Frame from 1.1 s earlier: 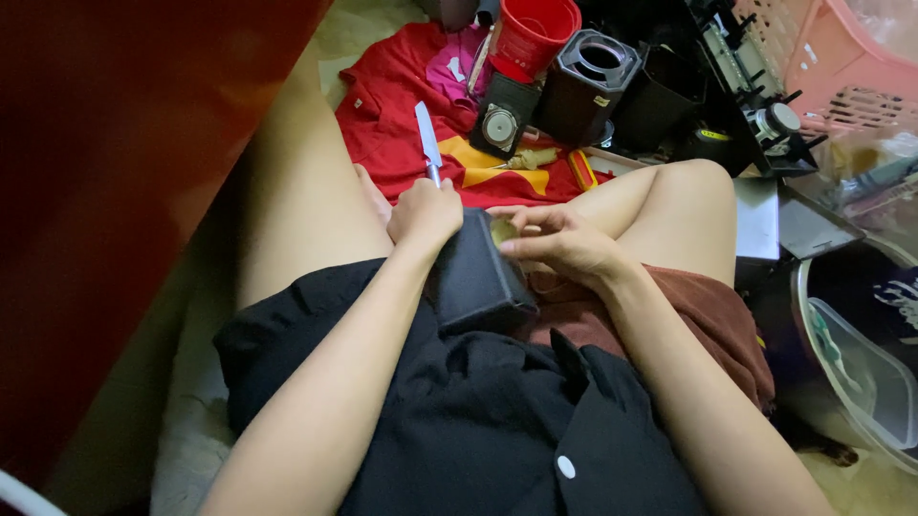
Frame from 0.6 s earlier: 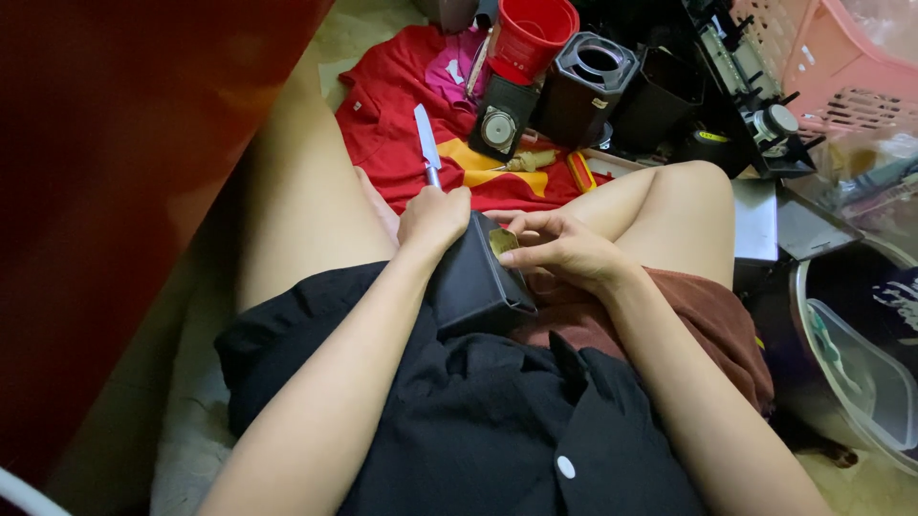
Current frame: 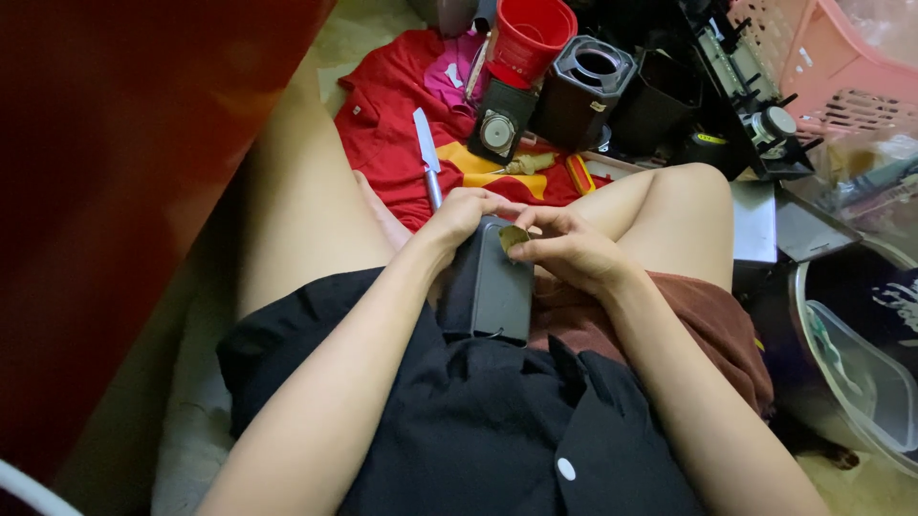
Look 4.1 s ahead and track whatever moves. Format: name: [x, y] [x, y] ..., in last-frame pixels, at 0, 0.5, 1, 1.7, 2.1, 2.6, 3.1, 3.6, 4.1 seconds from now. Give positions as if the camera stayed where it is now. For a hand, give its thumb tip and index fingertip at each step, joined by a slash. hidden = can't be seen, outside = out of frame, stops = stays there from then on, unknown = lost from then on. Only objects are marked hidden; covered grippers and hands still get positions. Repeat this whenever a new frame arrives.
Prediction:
dark gray speaker box: [488, 282] [488, 282] [485, 286] [487, 259] [496, 224] [501, 200] [488, 202] [474, 183] [465, 172]
small brass-colored flat piece: [514, 241] [487, 260] [497, 259] [492, 232] [475, 193] [501, 167] [496, 171] [468, 196] [474, 182]
left hand: [504, 201]/[505, 202] [499, 219]/[480, 216] [492, 183]/[492, 218] [503, 205]/[485, 177] [471, 144]/[458, 147] [445, 142]/[476, 165] [451, 158]/[460, 176] [423, 146]/[437, 165] [415, 135]/[422, 154]
right hand: [512, 258]/[521, 242] [497, 274]/[493, 216] [502, 277]/[489, 219] [482, 220]/[501, 181] [481, 178]/[505, 185] [512, 154]/[525, 173] [499, 157]/[507, 169] [473, 176]/[492, 167] [482, 163]/[489, 163]

